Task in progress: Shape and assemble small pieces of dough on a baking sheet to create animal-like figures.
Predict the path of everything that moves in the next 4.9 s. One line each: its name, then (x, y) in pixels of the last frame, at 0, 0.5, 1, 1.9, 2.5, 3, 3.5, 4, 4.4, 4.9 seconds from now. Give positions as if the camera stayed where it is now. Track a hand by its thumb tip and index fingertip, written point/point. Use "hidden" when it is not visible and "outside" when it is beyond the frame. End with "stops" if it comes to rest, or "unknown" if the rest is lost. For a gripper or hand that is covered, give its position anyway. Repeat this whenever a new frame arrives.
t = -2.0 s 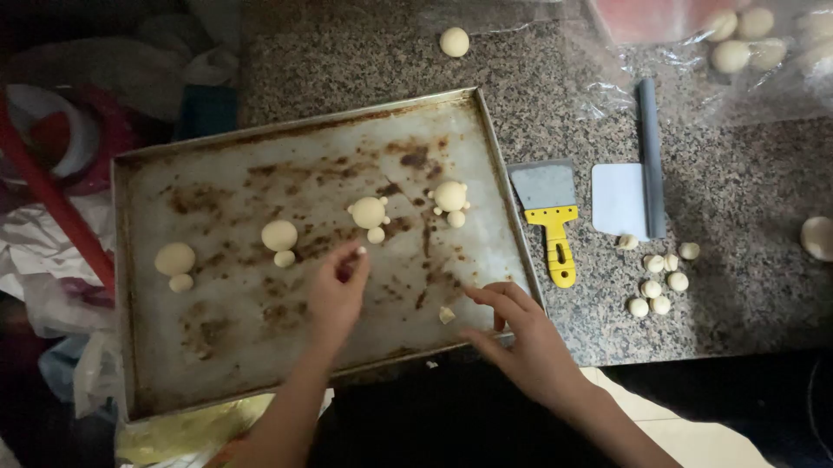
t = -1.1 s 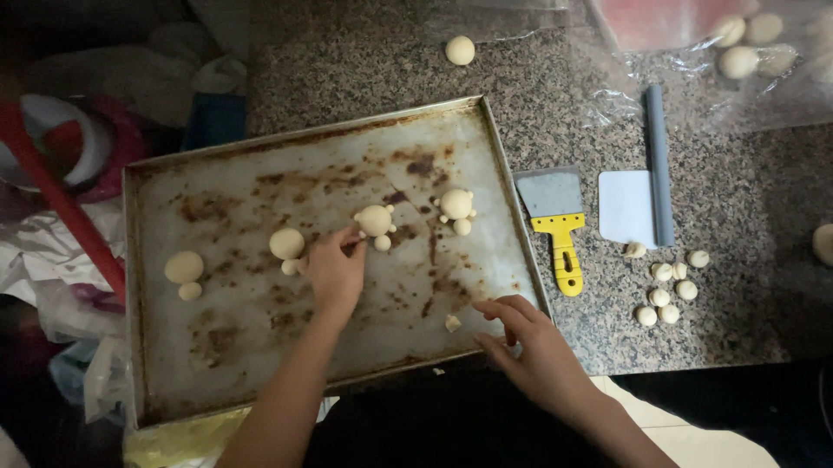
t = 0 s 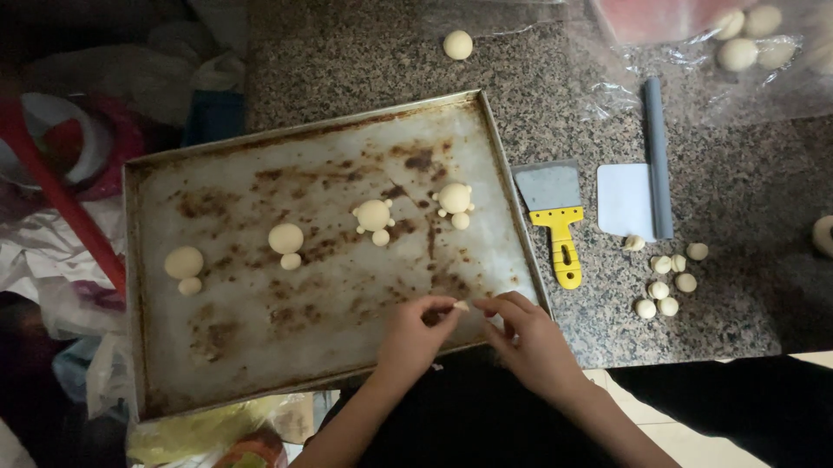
small dough scrap: (461, 306) (466, 310) hidden hidden (430, 305) stops
tiny dough bead: hidden hidden hidden (566, 259) (490, 298) (495, 310) (500, 323) (456, 302) (474, 307) (482, 303)
left hand: (458, 313)/(458, 305) (468, 314)/(467, 303) (470, 323)/(475, 323) (454, 312)/(449, 300) (416, 307)/(421, 292) (457, 324)/(463, 324) (492, 324)/(491, 323) (446, 304)/(446, 289) (460, 301)/(464, 318) (474, 305)/(473, 303)
right hand: (482, 325)/(473, 307) (477, 326)/(471, 311) (469, 334)/(463, 315) (568, 262)/(557, 250) (489, 314)/(478, 295) (462, 333)/(457, 315) (509, 333)/(501, 327) (467, 307)/(463, 306) (482, 311)/(484, 313) (496, 306)/(483, 302)

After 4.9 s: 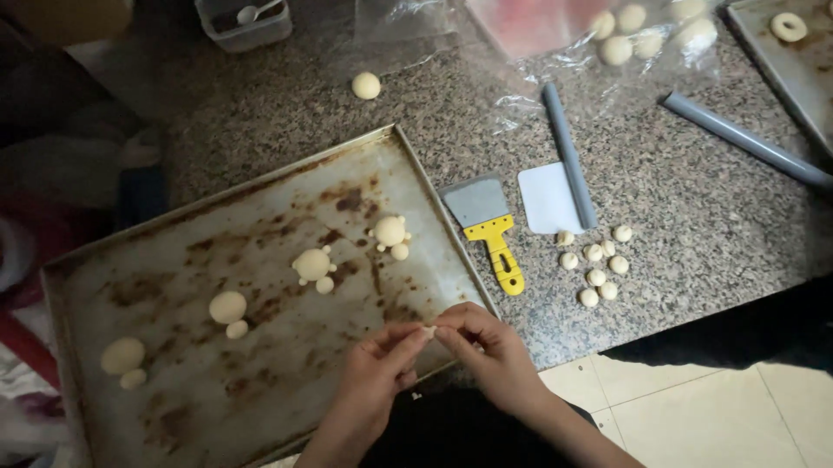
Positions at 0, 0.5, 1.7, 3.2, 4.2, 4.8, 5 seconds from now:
tiny dough bead: (429, 331) (428, 334) (425, 340) (428, 356) (175, 323) (187, 316) (192, 313)
left hand: (425, 334)/(424, 332) (416, 331)/(427, 329) (431, 340)/(428, 380) (422, 346)/(419, 371) (196, 317)/(195, 308) (210, 308)/(219, 293) (206, 311)/(217, 297)
right hand: (439, 333)/(428, 331) (434, 336)/(430, 342) (437, 344)/(438, 340) (433, 356)/(426, 344) (447, 349)/(435, 334) stops

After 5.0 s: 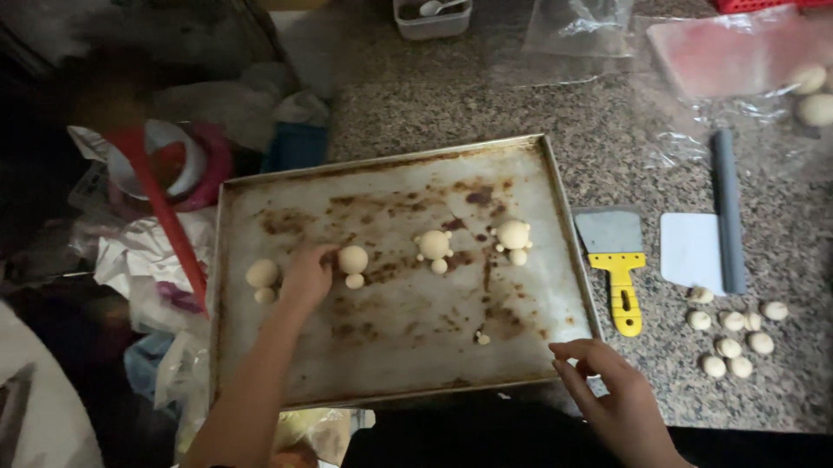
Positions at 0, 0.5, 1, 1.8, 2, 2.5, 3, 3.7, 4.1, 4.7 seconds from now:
small dough scrap: (483, 338) (483, 337) (510, 342) (549, 356) (551, 360) (553, 353) (559, 359) (560, 358) (561, 370) (557, 356)
left hand: (329, 259)/(338, 250) (486, 339)/(472, 337) (508, 347)/(502, 347) (543, 364)/(544, 339) (544, 365)/(545, 356) (548, 362)/(553, 347) (544, 356)/(550, 347) (549, 360)/(546, 351) (546, 365)/(540, 337) (557, 363)/(557, 348)
right hand: (560, 367)/(551, 351) (566, 369)/(558, 354) (556, 373)/(547, 363) (554, 368)/(546, 354) (561, 368)/(552, 362) (578, 365)/(571, 338) (569, 365)/(562, 363) (567, 365)/(556, 356) (575, 371)/(565, 377) (564, 366)/(555, 357)

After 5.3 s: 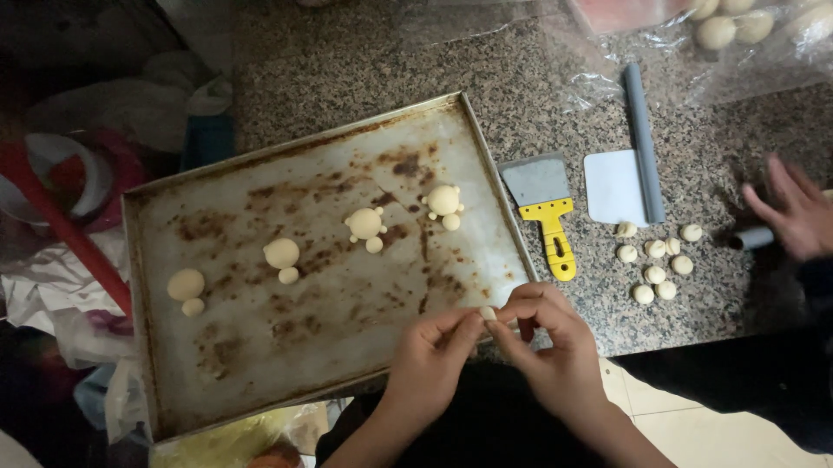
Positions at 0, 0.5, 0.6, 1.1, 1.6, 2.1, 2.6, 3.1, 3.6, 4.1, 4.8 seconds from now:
small dough scrap: (488, 313) (475, 306) (477, 309) (486, 322) (495, 336) (499, 321) (513, 314) (502, 335) (465, 335) (380, 336) hidden
left hand: (480, 317)/(475, 347) (479, 314)/(491, 315) (479, 320)/(487, 331) (492, 334)/(474, 368) (483, 339)/(491, 340) (474, 320)/(477, 318) (494, 331)/(473, 314) (494, 335)/(473, 322) (448, 332)/(428, 314) (364, 332)/(359, 320) (278, 395)/(283, 379)
right hand: (492, 326)/(493, 321) (502, 317)/(498, 312) (497, 322)/(489, 300) (497, 329)/(478, 324) (489, 347)/(478, 335) (492, 329)/(488, 322) (510, 321)/(499, 302) (495, 348)/(485, 319) (467, 349)/(459, 327) (382, 341)/(380, 332) (306, 241)/(309, 227)

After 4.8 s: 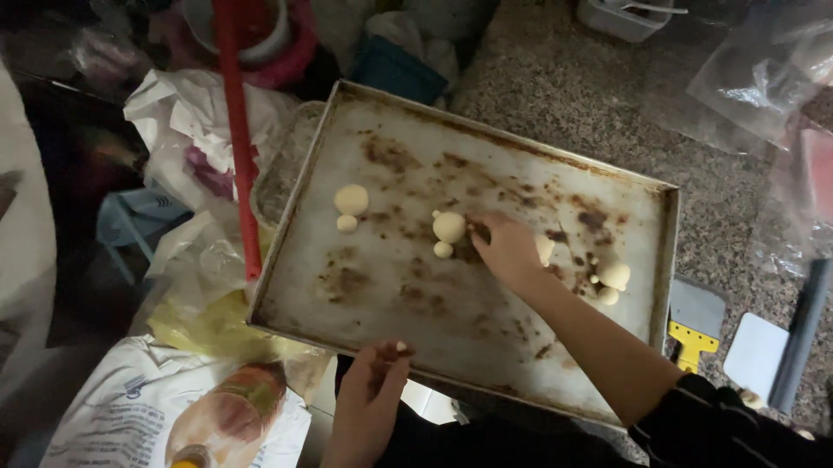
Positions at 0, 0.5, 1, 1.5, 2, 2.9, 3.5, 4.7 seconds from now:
small dough ball: (735, 421) (735, 421) (735, 421) (735, 421) (731, 413) (688, 418) (662, 443) (672, 409)
left hand: (403, 363)/(409, 350) (411, 363)/(417, 356) (470, 367)/(479, 360) (629, 428)/(633, 428) (564, 378)/(568, 374) (633, 410)/(619, 383) (646, 441)/(638, 442) (668, 403)/(654, 389)
right hand: (468, 231)/(470, 218) (469, 224)/(465, 212) (497, 311)/(511, 325) (671, 442)/(665, 441) (750, 399)/(745, 398) (685, 425)/(692, 414) outside/(702, 457) (680, 431)/(675, 415)

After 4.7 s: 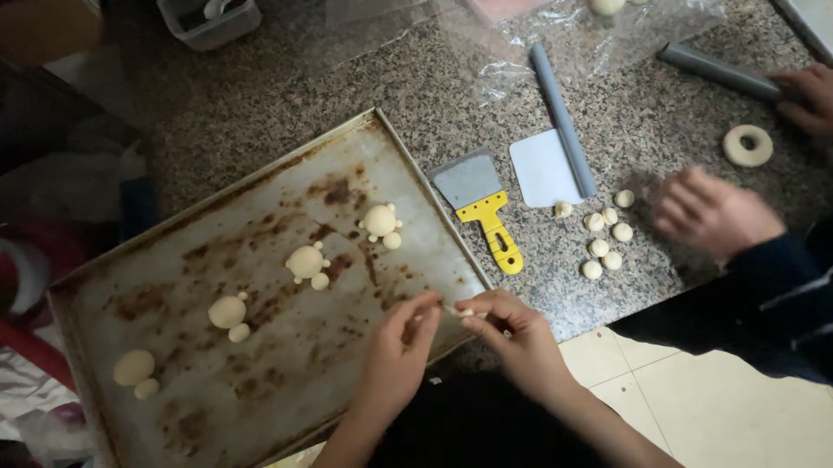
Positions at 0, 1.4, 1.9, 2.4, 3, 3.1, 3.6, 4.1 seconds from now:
small dough ball: (450, 309) (423, 322) stops
tiny dough bead: hidden (486, 305) (473, 312) (460, 320) stops
left hand: (435, 312)/(443, 298) (421, 331)/(422, 314) (460, 331)/(464, 328) (453, 328)/(451, 316) (447, 327)/(446, 306) (449, 328)/(454, 317) (452, 326)/(450, 316) (442, 321)/(456, 312)
right hand: (465, 322)/(457, 311) (484, 311)/(477, 300) (466, 333)/(469, 331) (471, 326)/(468, 314) (463, 338)/(449, 332) (466, 334)/(459, 338) (465, 329)/(457, 323) (466, 331)/(460, 331)

